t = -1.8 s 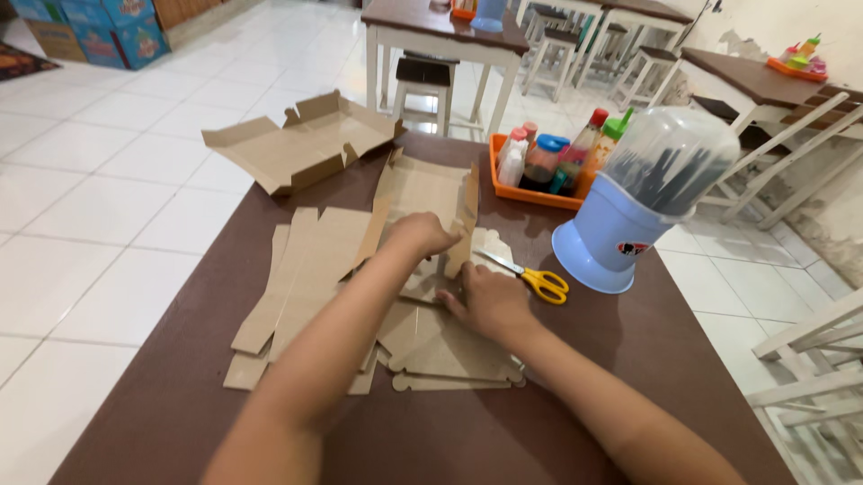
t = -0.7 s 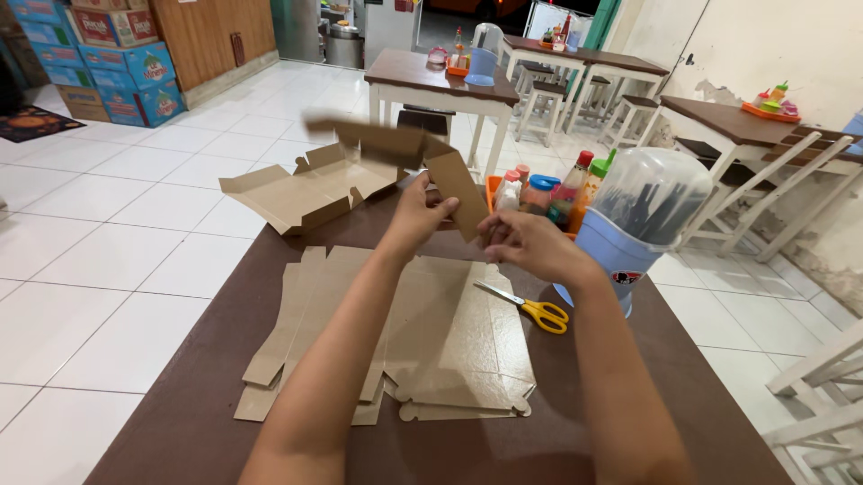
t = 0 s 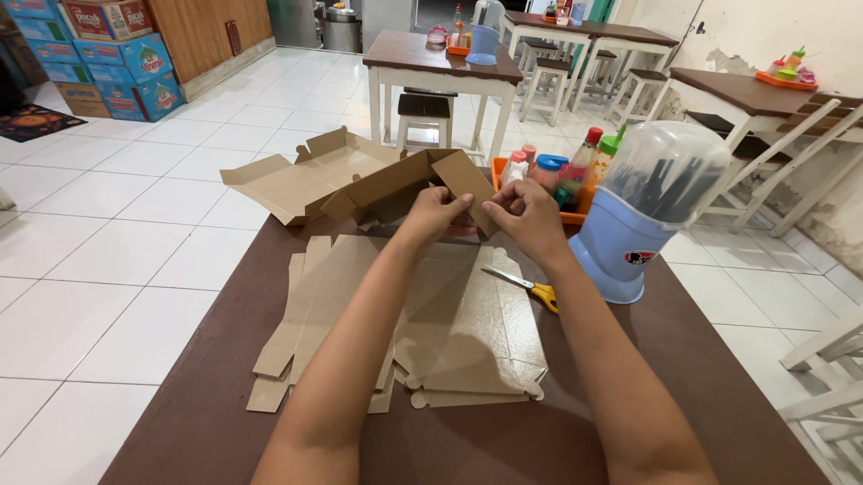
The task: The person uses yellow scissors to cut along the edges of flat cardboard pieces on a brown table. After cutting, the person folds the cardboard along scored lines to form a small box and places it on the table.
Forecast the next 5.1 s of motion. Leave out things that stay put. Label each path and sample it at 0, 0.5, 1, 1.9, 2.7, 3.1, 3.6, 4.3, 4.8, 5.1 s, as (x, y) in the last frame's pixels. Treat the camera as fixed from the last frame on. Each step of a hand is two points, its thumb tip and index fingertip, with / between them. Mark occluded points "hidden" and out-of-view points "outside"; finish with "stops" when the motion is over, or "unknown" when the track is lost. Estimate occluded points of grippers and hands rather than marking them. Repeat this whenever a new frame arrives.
brown cardboard folding box: (415, 191) (408, 192) (408, 189) (381, 172) (470, 221) (443, 243) (425, 200) stops
left hand: (468, 196)/(472, 204) (468, 197)/(479, 207) (467, 191)/(477, 204) (441, 188)/(437, 189) (465, 244)/(477, 239) (460, 222)/(470, 213) (459, 198)/(460, 206) (462, 194)/(462, 202) (468, 200)/(470, 195) (473, 207)/(476, 199)
right hand: (486, 206)/(499, 203) (486, 207)/(501, 208) (485, 204)/(500, 196) (511, 187)/(503, 156) (504, 217)/(491, 206) (501, 207)/(508, 200) (488, 200)/(480, 191) (489, 206)/(473, 197) (493, 212)/(484, 200) (492, 215)/(501, 174)

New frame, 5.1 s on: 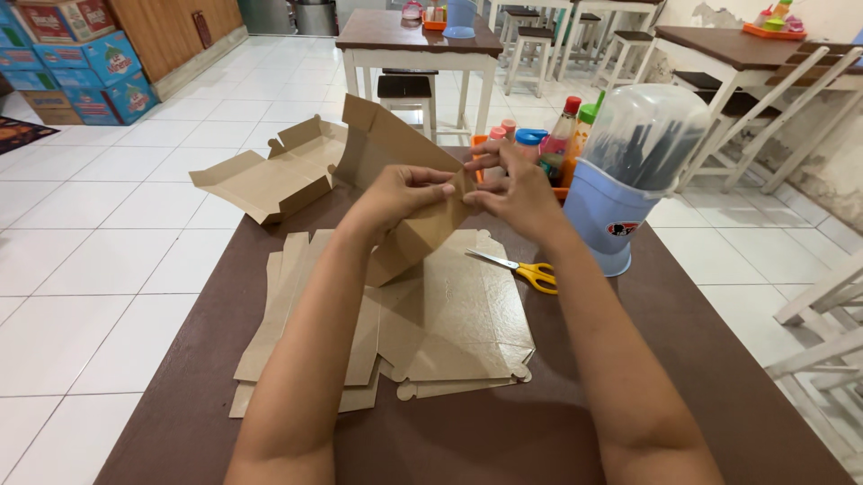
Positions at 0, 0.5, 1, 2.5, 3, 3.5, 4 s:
brown cardboard folding box: (402, 189) (439, 210) (442, 205) (425, 226) (426, 222) (428, 221) (423, 212)
left hand: (449, 190)/(453, 182) (506, 255)/(501, 237) (498, 269)/(494, 252) (453, 160)/(456, 154) (459, 161)/(462, 157) (459, 161)/(461, 150) (456, 156)/(460, 146)
right hand: (470, 198)/(477, 154) (480, 178)/(510, 133) (484, 177)/(524, 141) (480, 172)/(485, 159) (497, 153)/(487, 156) (484, 153)/(483, 157) (485, 152)/(487, 151)

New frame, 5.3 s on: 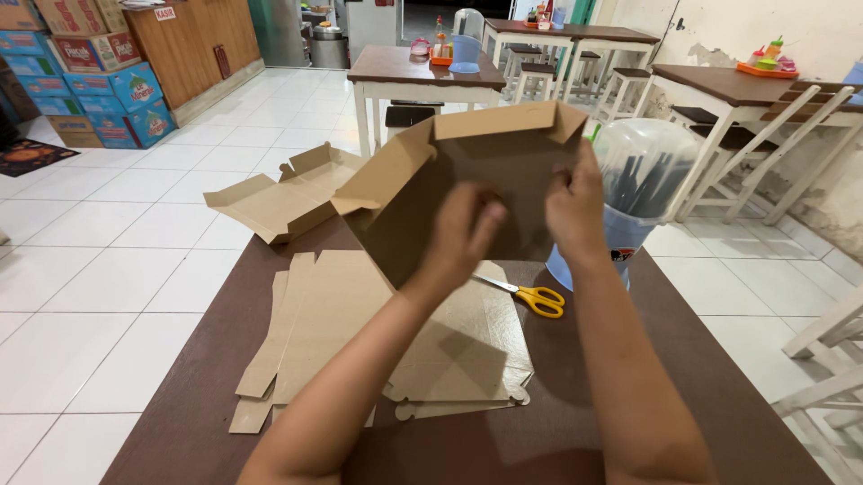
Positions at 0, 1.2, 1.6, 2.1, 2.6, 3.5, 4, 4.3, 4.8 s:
brown cardboard folding box: (452, 186) (402, 218) (412, 224) (416, 223) (409, 221) (396, 208) (407, 190) (445, 226) (446, 219)
left hand: (499, 210)/(494, 193) (487, 233)/(474, 208) (495, 241)/(488, 224) (489, 234)/(490, 225) (487, 232)/(488, 226) (474, 219)/(477, 213) (468, 231)/(444, 184) (485, 292)/(493, 240) (486, 210)/(472, 215)
right hand: (561, 173)/(569, 139) (490, 224)/(509, 198) (509, 225)/(516, 210) (506, 209)/(511, 204) (502, 217)/(500, 211) (481, 226)/(483, 215) (490, 204)/(494, 172) (485, 228)/(519, 155) (494, 236)/(522, 166)

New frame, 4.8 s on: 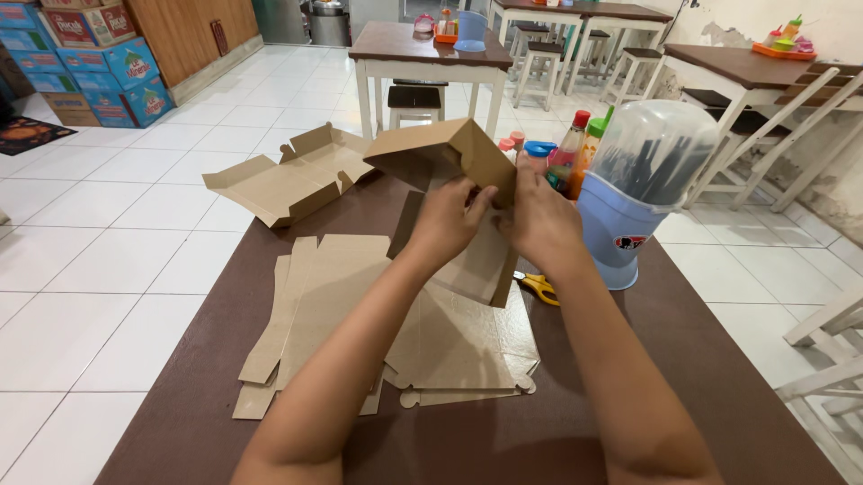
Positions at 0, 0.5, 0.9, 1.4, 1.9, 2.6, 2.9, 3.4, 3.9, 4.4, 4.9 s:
brown cardboard folding box: (452, 202) (453, 191) (449, 193) (454, 192) (446, 196) (457, 191) (461, 194) (454, 187) (456, 193) (448, 189) (424, 176)
left hand: (493, 193)/(478, 199) (468, 168)/(462, 176) (455, 163)/(457, 164) (459, 163)/(449, 170) (462, 164)/(464, 166) (471, 172)/(477, 156) (475, 171)/(477, 152) (472, 169)/(472, 159) (468, 173)/(481, 184) (466, 167)/(467, 157) (427, 170)/(423, 133)
right hand: (499, 220)/(530, 149) (495, 212)/(523, 151) (500, 209)/(509, 162) (496, 199)/(505, 184) (507, 203)/(504, 175) (493, 197)/(509, 183) (498, 183)/(504, 178) (497, 173)/(513, 173) (492, 176)/(510, 173) (488, 168)/(498, 165) (491, 172)/(491, 131)

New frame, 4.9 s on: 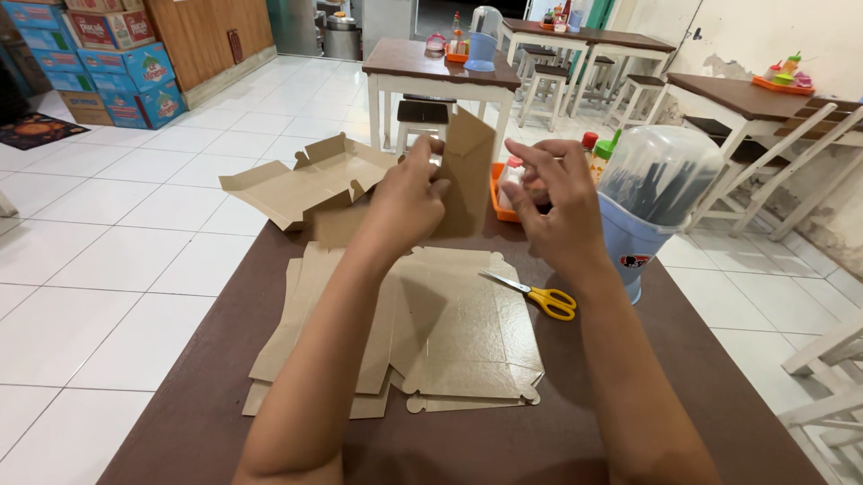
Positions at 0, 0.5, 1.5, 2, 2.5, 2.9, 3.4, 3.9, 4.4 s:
brown cardboard folding box: (438, 189) (400, 236) (405, 240) (408, 236) (419, 236) (472, 231) (513, 195) (519, 164) (518, 184)
left hand: (442, 182)/(440, 146) (444, 214)/(448, 200) (463, 195)/(451, 201) (462, 195)/(454, 198) (468, 211)/(476, 197) (478, 214)/(497, 207) (504, 243)/(439, 139) (472, 216)/(446, 112) (465, 228)/(480, 150)
right hand: (507, 188)/(509, 147) (478, 219)/(475, 187) (493, 204)/(479, 199) (495, 210)/(478, 198) (496, 224)/(513, 184) (515, 242)/(516, 228) (560, 161)/(555, 160) (513, 189)/(580, 131) (540, 173)/(548, 162)

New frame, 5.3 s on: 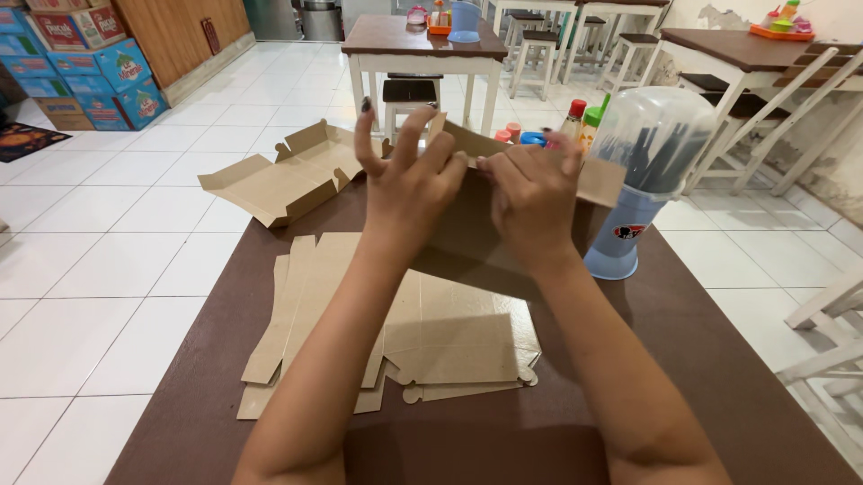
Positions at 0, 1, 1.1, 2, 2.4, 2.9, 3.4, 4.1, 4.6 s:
brown cardboard folding box: (492, 216) (476, 209) (469, 195) (452, 200) (442, 201) (449, 169) (514, 129) (479, 132) (522, 111)
left hand: (452, 151)/(450, 165) (412, 152)/(429, 161) (402, 149)/(422, 153) (354, 129)/(379, 137) (340, 132)/(359, 140) (354, 129)/(359, 140) (425, 168)/(380, 149) (450, 153)/(430, 136) (463, 179)/(433, 116)
right hand: (495, 165)/(487, 167) (501, 162)/(502, 159) (505, 161)/(503, 156) (524, 152)/(516, 159) (519, 158)/(511, 160) (583, 109)/(545, 114) (608, 107)/(651, 88) (496, 170)/(510, 91) (567, 125)/(656, 67)

